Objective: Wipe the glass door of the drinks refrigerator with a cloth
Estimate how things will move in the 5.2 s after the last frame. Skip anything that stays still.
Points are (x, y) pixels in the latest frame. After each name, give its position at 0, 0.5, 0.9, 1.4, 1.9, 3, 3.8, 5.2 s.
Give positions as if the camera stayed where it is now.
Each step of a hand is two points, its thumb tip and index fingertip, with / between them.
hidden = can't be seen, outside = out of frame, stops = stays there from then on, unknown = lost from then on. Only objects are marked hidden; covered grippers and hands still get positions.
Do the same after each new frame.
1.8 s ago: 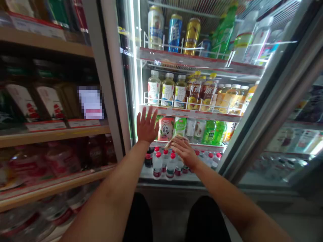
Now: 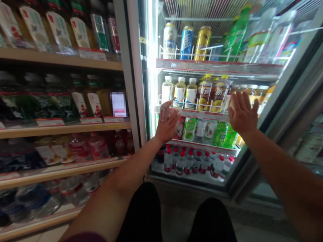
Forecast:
beige cleaning cloth: (169, 110) (159, 106) (165, 101) (169, 107) (180, 104) (188, 118) (183, 109) (191, 121)
left hand: (175, 124)/(181, 115) (167, 118)/(168, 110) (169, 111)/(172, 103) (177, 116)/(181, 110) (175, 108)/(180, 101) (185, 123)/(190, 115) (182, 119)/(186, 112) (182, 123)/(192, 119)

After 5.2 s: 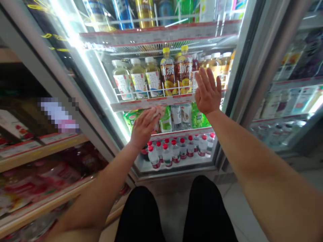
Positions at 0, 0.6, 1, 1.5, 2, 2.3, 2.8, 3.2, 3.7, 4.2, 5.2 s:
beige cleaning cloth: (156, 112) (128, 78) (136, 78) (143, 69) (148, 70) (157, 79) (140, 64) (149, 75) (140, 66) (149, 82) (172, 83)
left hand: (148, 118)/(157, 110) (133, 97)/(137, 84) (138, 96)/(143, 82) (145, 89)/(150, 77) (152, 94)/(153, 77) (156, 95)/(161, 84) (143, 87)/(150, 75) (151, 94)/(158, 83) (146, 87)/(151, 76) (148, 96)/(157, 87) (166, 95)/(177, 87)

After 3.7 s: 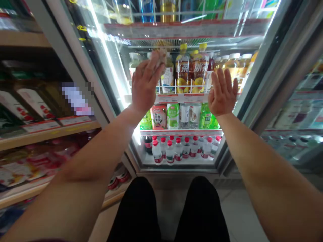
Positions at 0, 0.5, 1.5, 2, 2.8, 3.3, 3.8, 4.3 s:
beige cleaning cloth: (157, 60) (165, 77) (187, 80) (178, 62) (179, 88) (163, 102) (160, 76) (141, 53)
left hand: (160, 82)/(167, 71) (161, 91)/(171, 82) (179, 92)/(191, 85) (174, 82)/(186, 71) (171, 96)/(181, 81) (143, 105)/(141, 90) (139, 105)/(133, 90) (138, 105)/(132, 89)
right hand: (213, 90)/(212, 73) (212, 90)/(211, 73) (213, 89)/(211, 73) (210, 91)/(210, 74) (190, 97)/(181, 81) (173, 101)/(163, 97) (170, 78)/(156, 66) (152, 60)/(135, 52)

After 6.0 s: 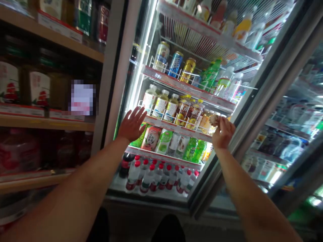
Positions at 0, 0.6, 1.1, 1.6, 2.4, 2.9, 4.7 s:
beige cleaning cloth: (215, 121) (213, 144) (200, 133) (180, 131) (155, 133) (162, 154) (202, 157)
right hand: (218, 127)/(218, 118) (218, 146)/(216, 138) (204, 139)/(201, 130) (182, 137)/(178, 129) (155, 141)/(151, 133) (164, 155)/(159, 148) (205, 162)/(205, 154)

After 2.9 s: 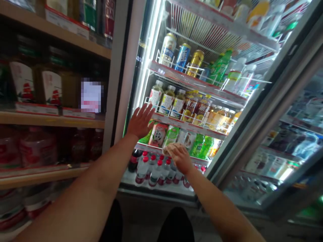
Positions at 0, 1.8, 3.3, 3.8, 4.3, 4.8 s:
beige cleaning cloth: (171, 149) (210, 153) (147, 153) (148, 146) (151, 144) (150, 137)
left hand: (154, 121)/(155, 108) (152, 123)/(153, 111) (145, 142)/(148, 131) stops
right hand: (172, 150)/(167, 144) (213, 158)/(213, 150) (150, 155)/(146, 150) (148, 152)/(145, 146) (153, 148)/(150, 142) (151, 136)/(149, 130)

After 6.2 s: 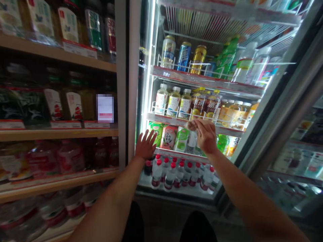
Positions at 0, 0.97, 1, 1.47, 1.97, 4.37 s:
beige cleaning cloth: (193, 125) (212, 135) (215, 133) (228, 136) (235, 136) (195, 112)
right hand: (196, 129)/(192, 121) (218, 138)/(212, 131) (220, 138)/(214, 130) (232, 140)/(228, 132) (240, 135)/(241, 128) (199, 114)/(195, 107)

